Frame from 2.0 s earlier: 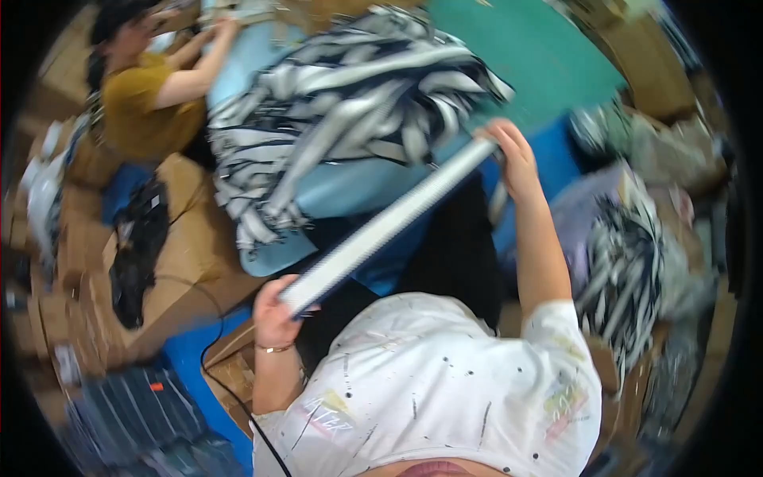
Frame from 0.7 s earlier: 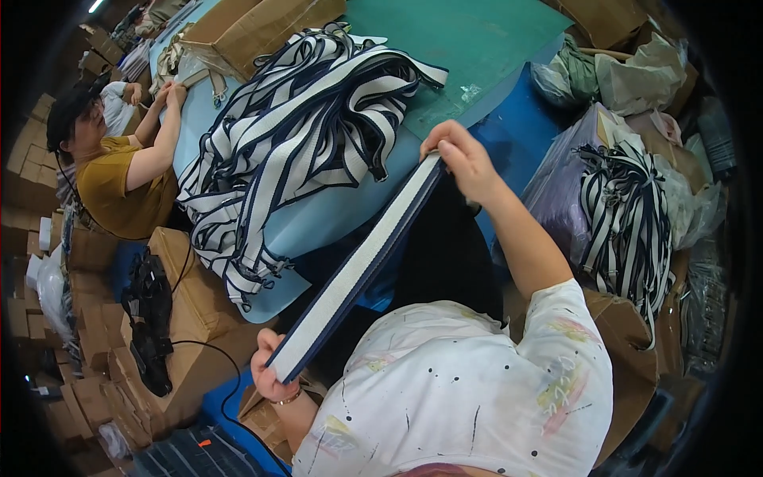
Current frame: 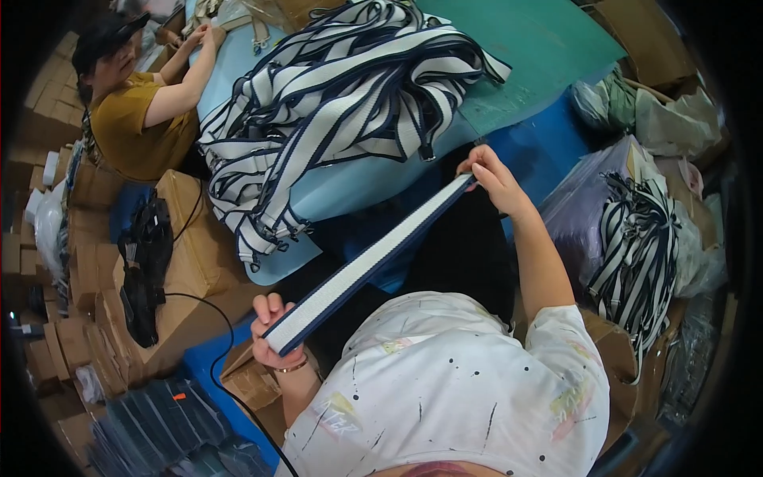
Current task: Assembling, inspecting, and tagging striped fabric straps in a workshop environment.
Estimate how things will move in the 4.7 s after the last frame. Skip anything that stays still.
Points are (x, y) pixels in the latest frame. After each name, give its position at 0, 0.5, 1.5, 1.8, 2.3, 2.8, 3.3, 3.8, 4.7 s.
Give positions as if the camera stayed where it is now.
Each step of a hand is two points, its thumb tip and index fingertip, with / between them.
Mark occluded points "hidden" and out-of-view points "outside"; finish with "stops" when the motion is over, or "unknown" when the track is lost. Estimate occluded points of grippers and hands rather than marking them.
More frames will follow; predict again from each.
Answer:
navy and white striped strap: (367, 260) (447, 248) (438, 278) (401, 278) (388, 298) (386, 300) (430, 264) (394, 278) (391, 248)
left hand: (262, 340)/(274, 343) (364, 315)/(362, 313) (363, 338)/(378, 321) (353, 321)/(367, 303) (372, 312)/(385, 292) (378, 302)/(387, 286) (387, 294)/(394, 284) (383, 293)/(385, 276) (360, 277)/(367, 275)
right hand: (474, 164)/(469, 162) (527, 164)/(519, 154) (533, 208)/(516, 180) (450, 252)/(436, 210) (392, 317)/(375, 287) (396, 306)/(368, 282) (392, 291)/(367, 270) (410, 274)/(386, 255) (435, 236)/(415, 212)

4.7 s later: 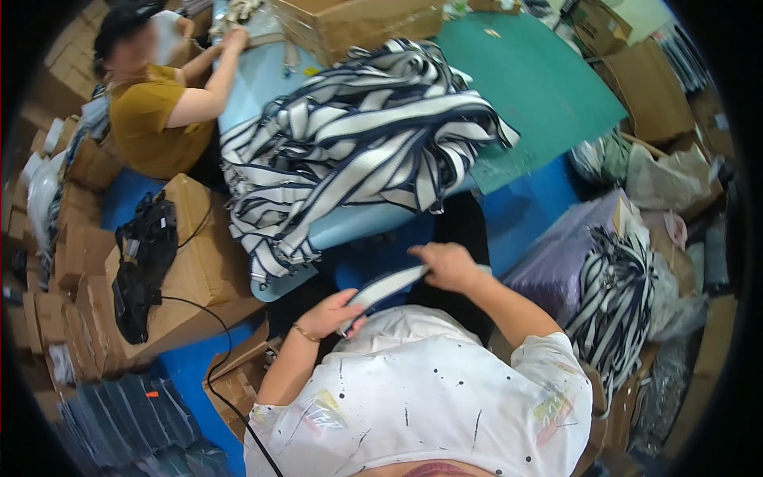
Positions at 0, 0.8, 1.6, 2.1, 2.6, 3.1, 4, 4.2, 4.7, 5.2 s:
navy and white striped strap: (391, 284) (423, 258) (368, 301) (377, 291) (370, 310) (359, 298) (366, 305) (366, 298) (427, 263) (458, 260)
left hand: (362, 307)/(367, 306) (322, 291)/(334, 282) (368, 308)/(373, 305) (332, 333)/(340, 319) (361, 328)/(360, 293) (353, 304)/(347, 288) (317, 289)/(317, 284) (332, 295)/(334, 280) (339, 308)/(340, 313) (356, 335)/(365, 325)
right hand: (430, 276)/(416, 253) (521, 251)/(513, 247) (390, 300)/(367, 287) (394, 286)/(376, 268) (383, 328)/(363, 312) (363, 318)/(348, 280) (371, 319)/(360, 295) (370, 317)/(357, 289) (530, 216)/(511, 184) (530, 221)/(515, 188)

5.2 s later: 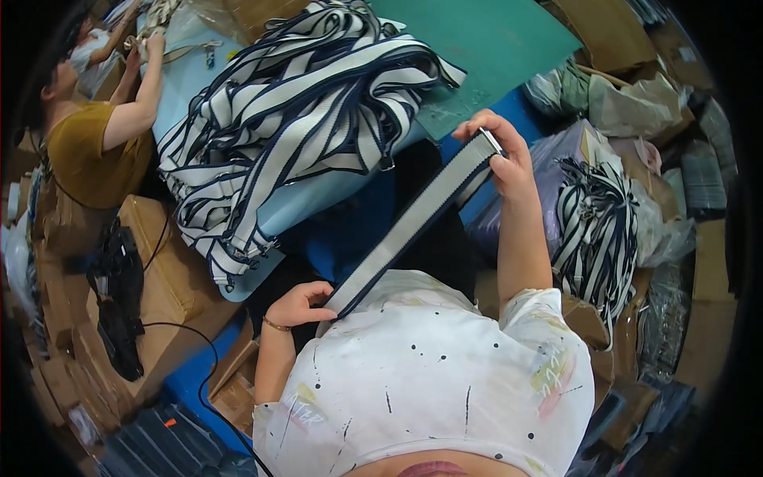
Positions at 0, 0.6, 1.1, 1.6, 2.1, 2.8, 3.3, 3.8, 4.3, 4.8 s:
navy and white striped strap: (420, 215) (392, 247) (364, 272) (418, 229) (411, 228) (374, 265) (373, 231) (400, 222) (395, 231) (384, 228)
left hand: (333, 314)/(340, 301) (344, 272)/(360, 277) (349, 275)/(364, 288) (357, 289)/(363, 281) (357, 286)/(360, 279) (361, 301)/(372, 287) (328, 272)/(340, 271) (316, 296)/(322, 291) (348, 291)/(351, 293) (347, 281)/(344, 285)
right hand: (492, 160)/(469, 127) (425, 207)/(407, 170) (368, 293)/(338, 261) (376, 288)/(340, 248) (363, 270)/(360, 264) (389, 256)/(376, 248) (430, 214)/(417, 191) (489, 171)/(497, 166) (498, 123)/(499, 110) (391, 30)/(389, 26)

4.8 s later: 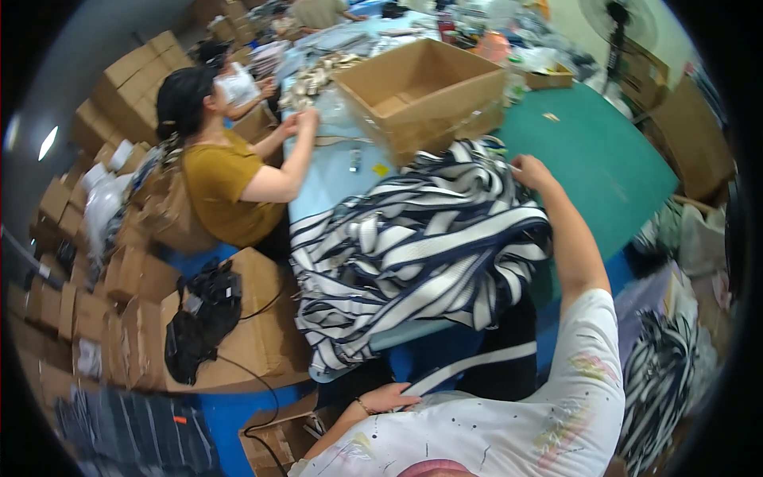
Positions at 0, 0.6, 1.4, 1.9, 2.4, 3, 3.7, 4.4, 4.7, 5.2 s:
navy and white striped strap: (467, 364) (463, 363) (466, 359) (467, 362) (464, 353) (472, 345) (474, 354) (471, 355) (482, 353) (486, 359)
white tag strip: hidden (504, 162) (512, 161) (531, 208) (487, 295) (466, 378) (433, 352) (449, 377) (440, 363) (444, 375)
left hand: (419, 400)/(416, 401) (415, 402)/(418, 397) (414, 389)/(423, 389) (418, 386)/(427, 383) (423, 372)/(433, 368) (426, 358)/(436, 354) (438, 371)/(422, 354) (436, 371)/(432, 356) (448, 375)/(445, 359) (443, 378)/(448, 359)
right hand: (513, 174)/(512, 168) (510, 168)/(511, 170) (529, 164)/(528, 164) (552, 233)/(544, 228) (519, 324)/(517, 309) (498, 387)/(490, 380) (458, 375)/(454, 367) (461, 394)/(465, 382) (445, 388)/(448, 377) (443, 384)/(449, 370)

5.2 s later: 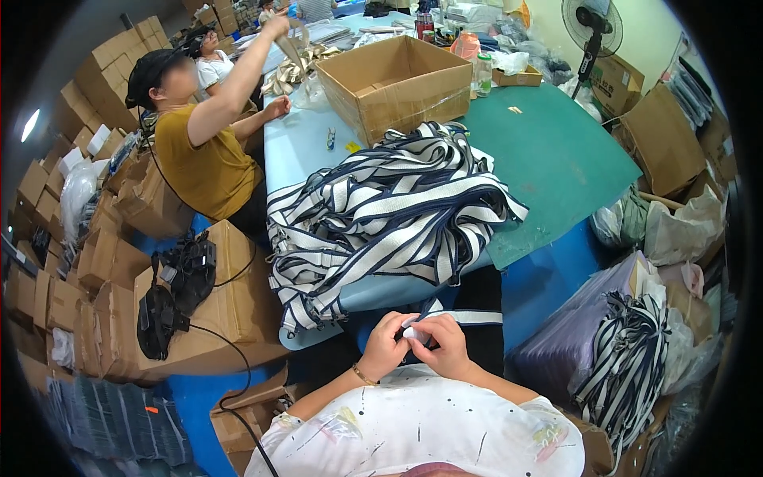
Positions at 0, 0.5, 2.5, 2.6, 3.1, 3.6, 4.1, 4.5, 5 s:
navy and white striped strap: (453, 316) (458, 310) (458, 313) (455, 312) (450, 315) (451, 315) (454, 316) (475, 319) (478, 322)
white tag strip: (412, 330) (413, 312) (418, 323) (419, 323) (425, 328) (428, 333) (424, 330) (421, 338) (420, 344)
left hand: (412, 335)/(416, 316) (408, 316)/(413, 310) (408, 330)/(417, 313) (409, 331)/(418, 313) (415, 333)/(423, 320) (419, 336)/(427, 322) (415, 334)/(423, 321) (410, 334)/(419, 324) (412, 338)/(415, 331)
right hand: (412, 339)/(418, 324) (424, 325)/(425, 318) (417, 321)/(414, 324) (420, 321)/(416, 324) (426, 330)/(420, 331) (429, 329)/(425, 329) (426, 332)/(425, 326) (430, 325)/(428, 319) (422, 331)/(429, 320)

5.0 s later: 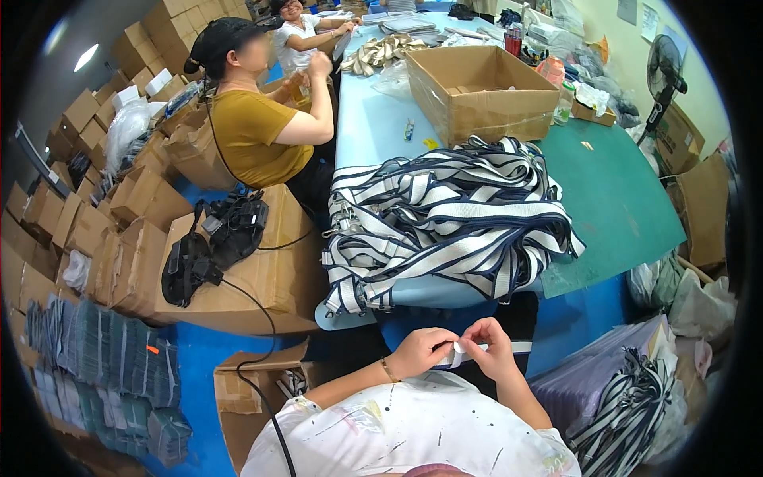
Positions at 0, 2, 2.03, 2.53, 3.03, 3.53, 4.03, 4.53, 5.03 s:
white tag strip: (457, 354) (451, 364) (450, 366) (459, 340) (451, 341) (454, 342) (452, 339) (447, 342) (443, 352)
left hand: (451, 346)/(455, 341) (449, 357)/(454, 357) (448, 360)/(454, 361) (451, 354)/(454, 339) (449, 342)/(453, 340) (450, 343)/(451, 338) (442, 342)/(444, 337) (444, 340)/(449, 330) (442, 349)/(447, 338)
right hand: (462, 342)/(472, 332) (446, 345)/(458, 338) (444, 349)/(456, 341) (462, 320)/(478, 320) (449, 331)/(454, 321) (454, 325)/(457, 330) (449, 318)/(455, 322) (442, 329)/(448, 325) (431, 341)/(436, 335)

